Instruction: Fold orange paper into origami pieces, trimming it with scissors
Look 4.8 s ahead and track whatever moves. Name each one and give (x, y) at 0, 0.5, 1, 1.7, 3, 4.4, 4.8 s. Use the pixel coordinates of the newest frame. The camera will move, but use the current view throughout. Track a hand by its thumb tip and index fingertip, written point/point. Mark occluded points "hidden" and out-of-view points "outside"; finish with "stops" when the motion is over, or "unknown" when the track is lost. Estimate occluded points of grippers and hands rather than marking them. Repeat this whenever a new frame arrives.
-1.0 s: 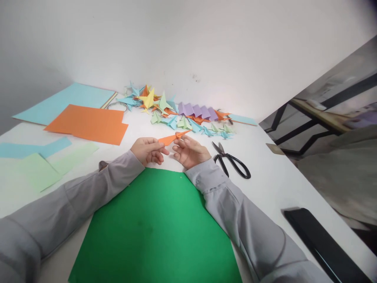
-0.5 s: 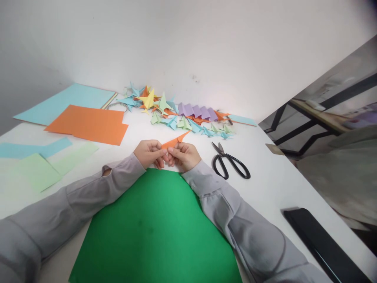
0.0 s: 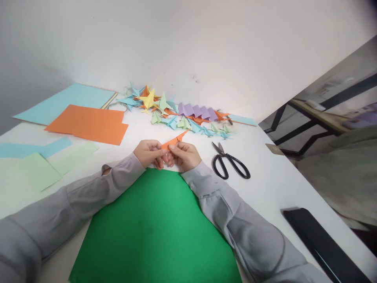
folded orange origami piece: (173, 143) (173, 144) (172, 145) (172, 145) (162, 151) (168, 150) (166, 146)
left hand: (175, 152)/(163, 153) (175, 152)/(163, 154) (175, 154)/(163, 156) (173, 149)/(164, 156) (169, 147)/(159, 156) (166, 143)/(170, 139) (163, 141)/(165, 135)
right hand: (168, 147)/(171, 154) (167, 149)/(174, 154) (167, 148)/(173, 154) (168, 148)/(171, 154) (161, 154)/(167, 162) (170, 154)/(175, 162) (170, 145)/(170, 159)

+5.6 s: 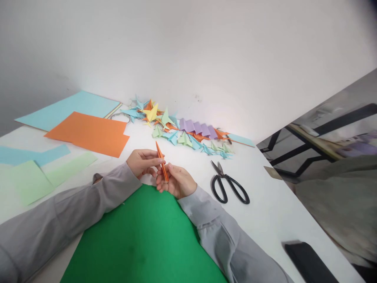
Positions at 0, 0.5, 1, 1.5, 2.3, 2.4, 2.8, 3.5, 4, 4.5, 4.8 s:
folded orange origami piece: (163, 165) (162, 165) (160, 174) (165, 172) (165, 168) (166, 166) stops
left hand: (165, 160)/(164, 157) (170, 165)/(162, 168) (169, 179)/(165, 178) (167, 174)/(164, 172) (167, 168)/(163, 166) (166, 167)/(162, 164) (162, 164)/(161, 165) (159, 164)/(157, 167) (161, 164)/(157, 160) (160, 164)/(158, 164) (159, 164)/(156, 165)
right hand: (169, 163)/(158, 172) (161, 171)/(162, 179) (167, 177)/(167, 185) (165, 175)/(164, 175) (169, 171)/(163, 170) (170, 169)/(165, 168) (172, 167)/(170, 160) (173, 168)/(168, 164) (174, 166)/(169, 163) stops

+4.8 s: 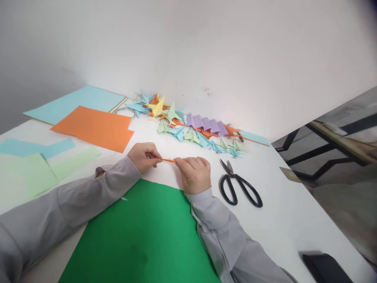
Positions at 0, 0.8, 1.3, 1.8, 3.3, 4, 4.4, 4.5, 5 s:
folded orange origami piece: (170, 160) (169, 166) (170, 163) (171, 161) (171, 168) (172, 160) (171, 158) (172, 158) (176, 154)
left hand: (163, 160)/(160, 161) (168, 166)/(167, 168) (169, 161)/(163, 165) (167, 146)/(158, 151) (175, 166)/(170, 169) (168, 150)/(167, 150) (168, 152)/(164, 153) (168, 152)/(164, 153) (169, 147)/(165, 152)
right hand: (180, 163)/(174, 160) (175, 166)/(169, 164) (176, 163)/(172, 160) (177, 163)/(174, 165) (173, 169)/(169, 173) (179, 160)/(177, 174) (177, 163)/(177, 169) (181, 159)/(179, 169) (187, 156)/(182, 157)

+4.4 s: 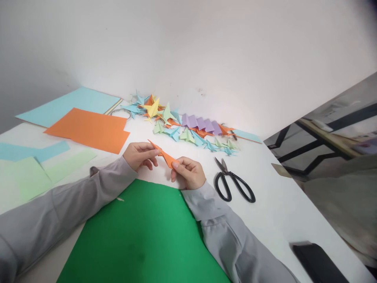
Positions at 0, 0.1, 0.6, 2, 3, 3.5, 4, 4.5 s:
folded orange origami piece: (167, 158) (167, 158) (171, 153) (182, 154) (173, 163) (166, 165) (171, 170) (168, 177)
left hand: (163, 152)/(160, 153) (163, 152)/(160, 153) (164, 147)/(161, 153) (168, 166)/(174, 160) (173, 165)/(170, 160) (173, 169)/(168, 164) (171, 161)/(161, 166) (168, 159)/(166, 160)
right hand: (172, 162)/(173, 169) (176, 159)/(175, 168) (182, 156)/(178, 157) (173, 159)/(174, 163) (175, 174)/(167, 165) (169, 176)/(162, 170) (178, 178)/(166, 173) (178, 185)/(166, 179)

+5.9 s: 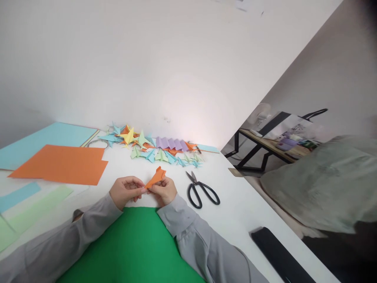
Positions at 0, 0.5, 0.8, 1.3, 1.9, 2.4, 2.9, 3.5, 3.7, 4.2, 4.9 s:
folded orange origami piece: (157, 177) (148, 180) (140, 170) (121, 153) (118, 155) (119, 154) (120, 153) (119, 152) (118, 153) (118, 152) (126, 153)
left hand: (149, 189)/(143, 188) (137, 176)/(131, 174) (125, 168)/(126, 168) (123, 171)/(119, 177) (125, 170)/(121, 176) (129, 172)/(124, 177) (129, 172)/(124, 177) (129, 172)/(124, 177) (129, 172)/(124, 177) (132, 173)/(127, 180) (127, 161)/(130, 154)
right hand: (148, 187)/(148, 184) (150, 185)/(149, 185) (147, 175)/(145, 180) (129, 156)/(129, 161) (124, 161)/(126, 165) (134, 170)/(136, 176) (125, 158)/(127, 159) (127, 156)/(129, 158) (128, 157)/(130, 158) (146, 184)/(144, 184) (145, 188)/(142, 188)

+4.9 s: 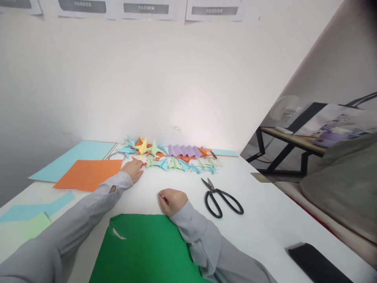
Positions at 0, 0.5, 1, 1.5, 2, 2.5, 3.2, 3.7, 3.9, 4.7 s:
small orange paper square: (108, 179) (108, 179) (111, 182) (113, 181) (162, 191) (161, 191) (157, 186) (148, 183) (150, 183) (160, 187)
left hand: (143, 171)/(145, 164) (122, 181)/(115, 173) (119, 189)/(114, 176) (108, 186)/(112, 184) (150, 196)/(157, 193) (152, 191)/(151, 178) (147, 187)/(146, 186) (144, 181)/(139, 181) (145, 181)/(140, 181) (150, 187)/(148, 178)
right hand: (161, 196)/(158, 196) (161, 196)/(158, 197) (160, 197)/(158, 197) (159, 198)/(155, 191) (165, 197)/(162, 190) (171, 188)/(175, 187) (169, 192)/(175, 172) (165, 202)/(162, 182) (162, 207)/(158, 186) (164, 202)/(162, 186)

